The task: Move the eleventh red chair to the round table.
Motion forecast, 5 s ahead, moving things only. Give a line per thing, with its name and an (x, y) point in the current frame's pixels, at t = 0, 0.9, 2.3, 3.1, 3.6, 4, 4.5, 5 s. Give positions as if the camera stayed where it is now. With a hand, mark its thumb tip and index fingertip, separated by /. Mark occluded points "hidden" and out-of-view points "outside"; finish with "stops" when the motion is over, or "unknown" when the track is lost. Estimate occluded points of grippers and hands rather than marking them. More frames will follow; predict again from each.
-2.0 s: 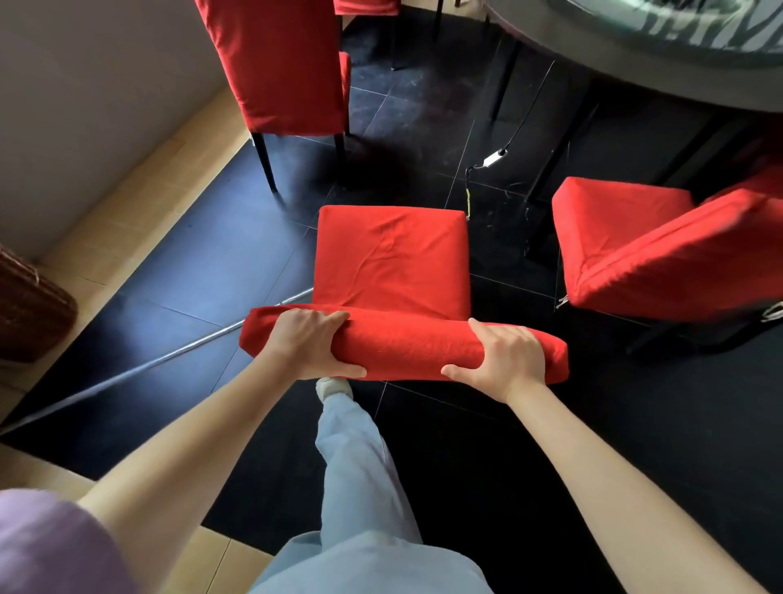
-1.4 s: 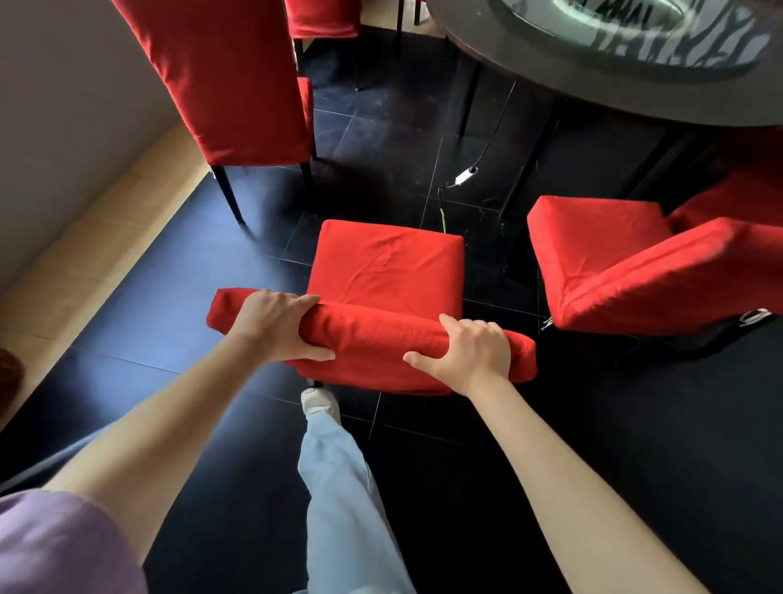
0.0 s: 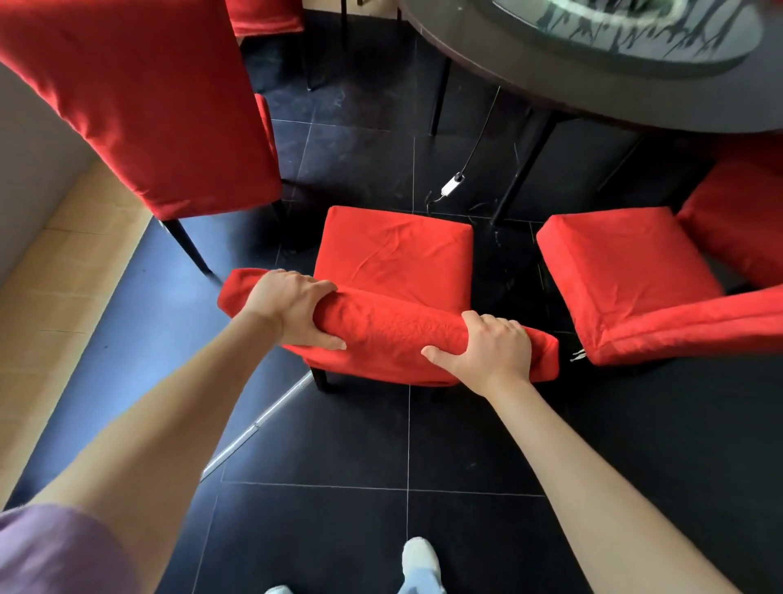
red fabric-covered chair: (391, 301) (376, 281) (395, 214) (392, 199) (396, 197) (418, 260) stops
left hand: (350, 348)/(332, 291) (339, 323)/(333, 274) (351, 237)/(352, 203) (357, 219)/(359, 190) (356, 212)/(362, 160) (241, 108)/(228, 45) (73, 51)/outside (101, 25)/outside
right hand: (424, 347)/(469, 324) (409, 327)/(461, 315) (410, 246)/(459, 257) (417, 228)/(467, 235) (420, 224)/(467, 208) (353, 155)/(388, 114) (165, 58)/(187, 12) (121, 3)/outside

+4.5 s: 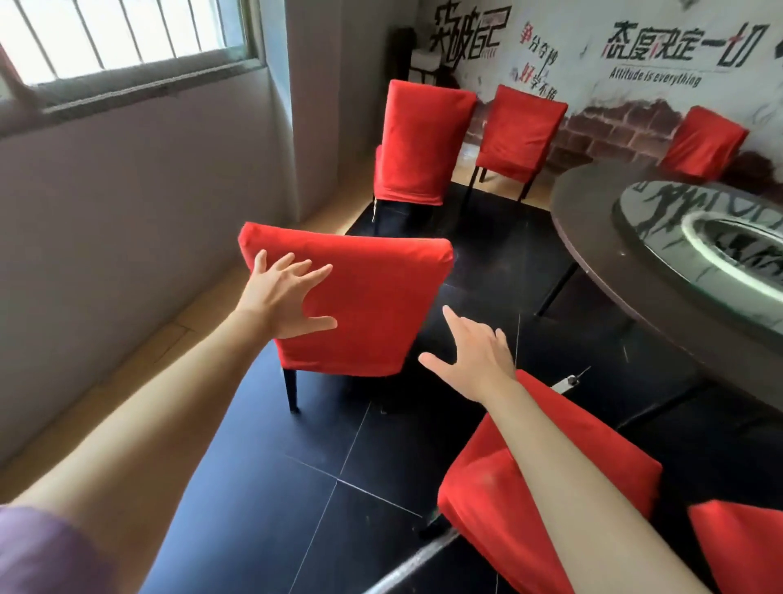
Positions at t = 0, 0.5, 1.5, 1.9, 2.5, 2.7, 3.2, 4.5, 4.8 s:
red fabric-covered chair: (349, 304) (349, 304) (344, 288) (342, 306) (354, 300) (366, 285) (374, 262) (380, 263) (402, 256)
left hand: (336, 321)/(330, 260) (345, 265)/(331, 227) (340, 254)/(320, 235) (308, 271)/(304, 246) (313, 258)/(314, 235) (332, 238)/(332, 219) (343, 210)/(349, 197) (338, 198)/(362, 193) (369, 191)/(388, 185)
right hand: (421, 350)/(448, 302) (376, 262)/(396, 216) (365, 259)/(391, 251) (334, 277)/(375, 277) (339, 267)/(382, 273) (355, 246)/(394, 254) (363, 217)/(403, 232) (346, 204)/(377, 231) (375, 196)/(397, 219)

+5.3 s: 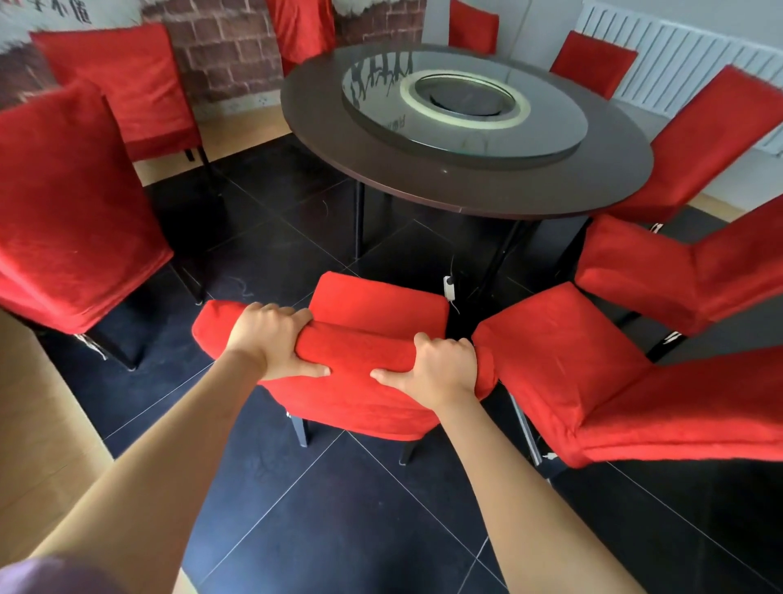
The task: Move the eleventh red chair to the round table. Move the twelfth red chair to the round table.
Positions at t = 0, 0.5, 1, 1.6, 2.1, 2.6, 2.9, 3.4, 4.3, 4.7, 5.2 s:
red fabric-covered chair: (357, 360) (369, 360) (370, 359) (378, 351) stops
red fabric-covered chair: (71, 220) (71, 220) (71, 220) (71, 220) (71, 220) (71, 220) (71, 220) (66, 205) (80, 226) (78, 243) (66, 261)
left hand: (331, 371)/(307, 323) (329, 371)/(306, 327) (329, 369)/(303, 326) (202, 311)/(176, 247) outside outside outside (14, 134)/outside outside outside outside
right hand: (371, 370)/(425, 360) (369, 369)/(423, 355) (367, 367)/(418, 345) (280, 309)/(309, 257) (83, 225)/(104, 173) (33, 170)/(46, 132) (31, 131)/(29, 93) (23, 126)/(40, 115) outside/(53, 154) outside/(34, 193) outside/(13, 229)

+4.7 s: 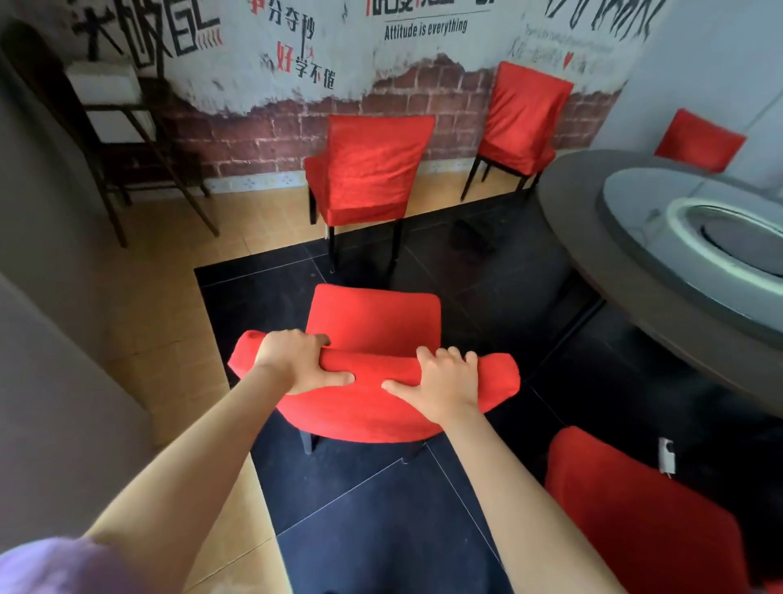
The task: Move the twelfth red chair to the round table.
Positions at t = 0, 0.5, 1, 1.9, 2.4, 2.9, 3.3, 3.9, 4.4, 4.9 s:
red fabric-covered chair: (373, 367) (365, 391) (359, 405) (393, 337) (419, 301) (410, 310) (396, 325) (408, 325) (428, 317) (433, 312)
left hand: (354, 376)/(330, 342) (327, 428)/(300, 398) (277, 444)/(256, 409) (365, 298)/(344, 285) (402, 256)/(378, 250) (380, 267)/(367, 254) (348, 263)/(352, 250) (369, 258)/(371, 243) (391, 246)/(395, 238) (398, 241)/(400, 233)
right hand: (383, 382)/(424, 364) (358, 438)/(414, 418) (312, 470)/(372, 457) (388, 310)/(428, 316) (422, 264)/(456, 275) (398, 273)/(435, 288) (354, 274)/(391, 299) (376, 273)/(412, 298) (402, 263)/(434, 288) (410, 260)/(441, 286)

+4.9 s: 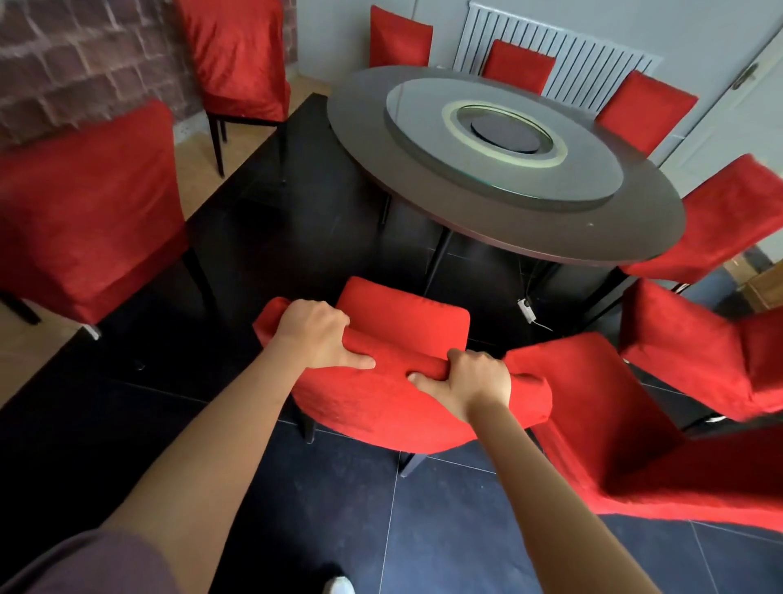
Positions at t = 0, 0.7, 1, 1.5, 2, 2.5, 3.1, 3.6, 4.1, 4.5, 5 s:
red fabric-covered chair: (394, 371) (291, 254) stops
red fabric-covered chair: (88, 220) (88, 220) (88, 220) (88, 220) (97, 200) (97, 203) (124, 207) (139, 218) (136, 188) (132, 159) (105, 163)
left hand: (375, 364)/(336, 334) (236, 244)/(208, 220) (109, 203)/(78, 184) (43, 161)/(11, 136) (88, 155)/(50, 144) (92, 158)/(54, 154) (88, 181)/(73, 168) (67, 204)/(69, 184) (75, 174)/(80, 160) (75, 144)/(86, 132) (38, 157)/(66, 144)
right hand: (409, 376)/(453, 373) (302, 248)/(328, 239) (181, 209)/(211, 198) (114, 166)/(145, 156) (115, 140)/(113, 111) (116, 148)/(110, 131) (118, 172)/(150, 164) (98, 204)/(156, 201) (107, 177)/(158, 173) (99, 147)/(153, 152) (54, 166)/(103, 174)

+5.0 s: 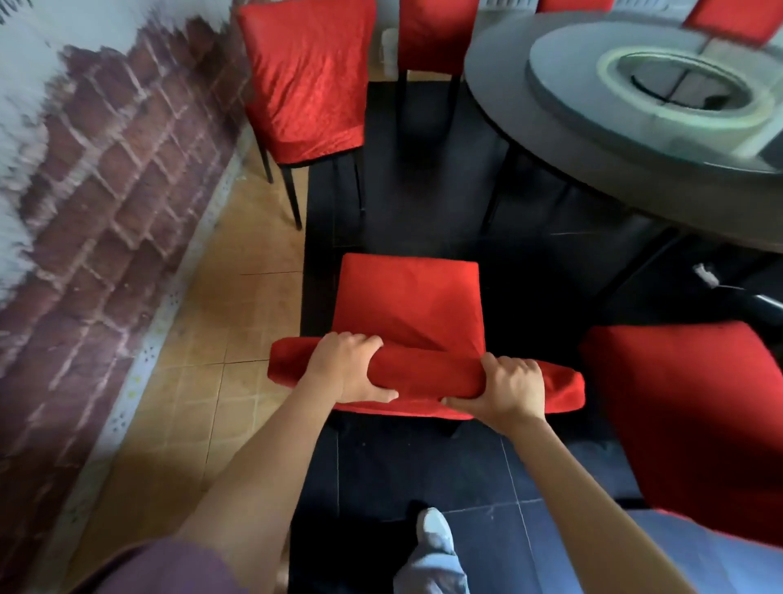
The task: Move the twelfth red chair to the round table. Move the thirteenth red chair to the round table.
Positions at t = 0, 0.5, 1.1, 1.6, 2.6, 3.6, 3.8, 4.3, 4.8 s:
red fabric-covered chair: (416, 343) (436, 381) (478, 302) (488, 259) (420, 230) (420, 230) hidden hidden hidden
left hand: (399, 393)/(378, 343) (398, 419)/(392, 355) (444, 331)/(436, 288) (449, 282)/(441, 246) (297, 180)/(300, 136) (275, 44)/(261, 14) (276, 17)/outside (305, 17)/outside (304, 17)/(285, 10)
right hand: (442, 403)/(490, 383) (437, 452)/(496, 446) (478, 350)/(528, 355) (483, 291)/(524, 292) (353, 179)/(391, 150) (316, 49)/(334, 24) (310, 29)/(326, 5) (321, 12)/outside (320, 11)/(334, 9)

